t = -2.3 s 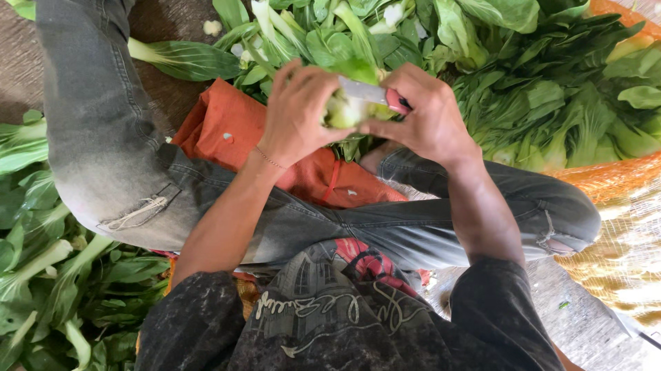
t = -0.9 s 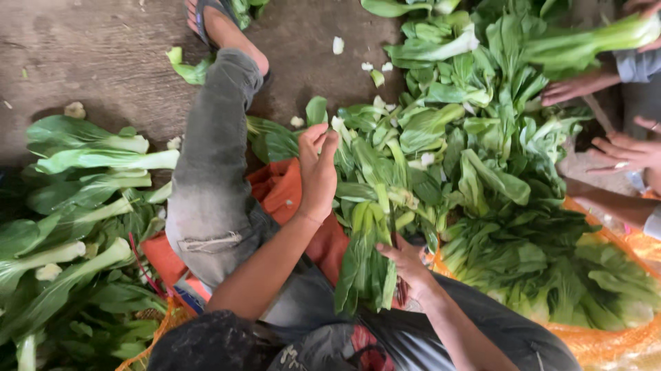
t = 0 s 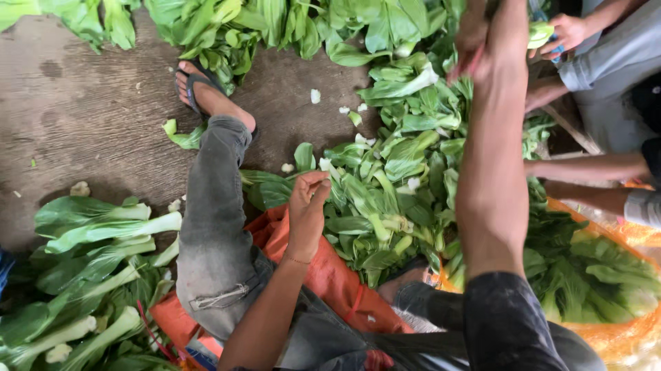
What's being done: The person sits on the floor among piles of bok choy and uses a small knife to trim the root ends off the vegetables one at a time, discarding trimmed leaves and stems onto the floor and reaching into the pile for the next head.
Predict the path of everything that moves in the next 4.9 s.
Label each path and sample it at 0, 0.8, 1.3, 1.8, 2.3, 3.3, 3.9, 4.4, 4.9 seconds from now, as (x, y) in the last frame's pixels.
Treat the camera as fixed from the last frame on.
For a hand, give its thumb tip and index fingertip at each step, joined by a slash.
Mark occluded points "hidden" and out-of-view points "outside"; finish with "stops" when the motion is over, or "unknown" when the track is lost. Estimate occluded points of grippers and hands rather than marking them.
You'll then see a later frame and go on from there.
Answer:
small knife with red handle: (470, 60) (465, 259) (441, 239) (440, 243) (410, 230) (388, 260) (388, 265) (387, 267) (419, 236)
small bok choy head: hidden hidden (420, 253) (413, 255) (395, 253) (377, 248) (378, 252) (378, 253) (375, 262)
left hand: (326, 183)/(324, 175) (348, 209)/(342, 202) (349, 212)/(345, 206) (358, 219)/(351, 208) (393, 267)/(404, 232) (395, 272)/(383, 242) (394, 277)/(383, 247) (395, 274)/(382, 247) (390, 270)/(382, 254)
right hand: outside/(473, 4) (465, 266)/(467, 262) (415, 240)/(440, 237) (412, 248)/(423, 243) (402, 234)/(395, 239) (387, 266)/(407, 263) (386, 273)/(408, 269) (385, 275)/(408, 272) (421, 245)/(430, 251)

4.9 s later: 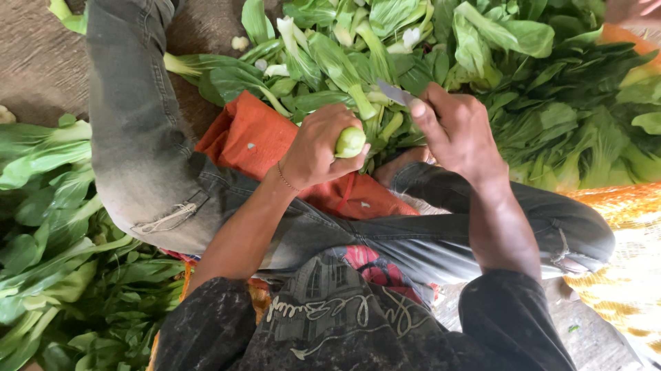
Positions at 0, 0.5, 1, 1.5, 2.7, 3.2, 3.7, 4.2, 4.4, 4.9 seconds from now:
small knife with red handle: (403, 98) (401, 121) hidden hidden (423, 72) (410, 106) (395, 148) (366, 133) (359, 126) (359, 136)
small bok choy head: (350, 142) (378, 133) (442, 145) hidden hidden hidden hidden hidden hidden hidden
large bok choy head with thick bulb: hidden hidden hidden hidden (385, 101) (382, 67) (335, 91) (334, 88) (340, 92) (343, 108)
left hand: (368, 149)/(356, 130) (382, 149)/(393, 124) (315, 58)/(286, 61) (322, 77)/(312, 73) (369, 131)/(361, 81) (352, 94)/(331, 80) (331, 71)/(339, 50) (359, 107)/(324, 61) (368, 117)/(333, 68) (366, 122)/(330, 82)
right hand: (403, 111)/(420, 117) (384, 142)/(384, 119) (426, 105)/(432, 87) (439, 51)/(452, 55) (395, 100)/(414, 87) (387, 83)/(398, 74) (393, 173)/(390, 136) (376, 142)/(396, 118) (369, 139)/(389, 118) (369, 145)/(390, 125)

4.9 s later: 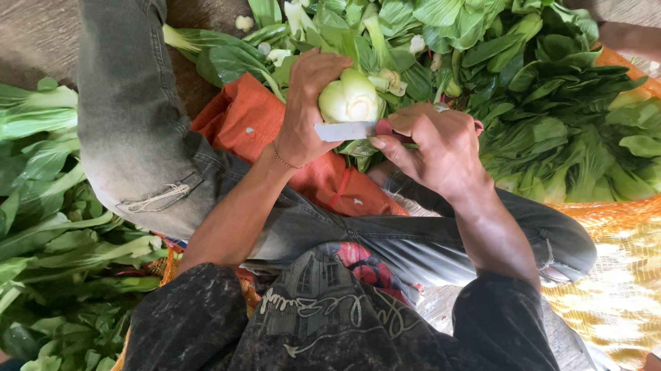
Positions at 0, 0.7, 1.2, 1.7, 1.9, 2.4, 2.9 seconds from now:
small knife with red handle: (365, 130) (366, 147) (365, 153) (368, 150) (374, 138) (392, 118) (430, 92)
large bok choy head with thick bulb: (350, 100) (354, 117) (358, 120) (356, 124) (357, 126) (361, 116) (365, 125)
left hand: (370, 117)/(340, 71) (373, 136)/(353, 89) (374, 140)/(358, 94) (372, 145)/(355, 100) (375, 142)/(359, 96) (370, 141)/(356, 95) (375, 156)/(369, 80)
right hand: (373, 140)/(397, 121) (379, 156)/(399, 139) (379, 165)/(398, 149) (383, 159)/(405, 146) (385, 152)/(408, 139) (417, 106)/(431, 105) (432, 118)/(438, 102)

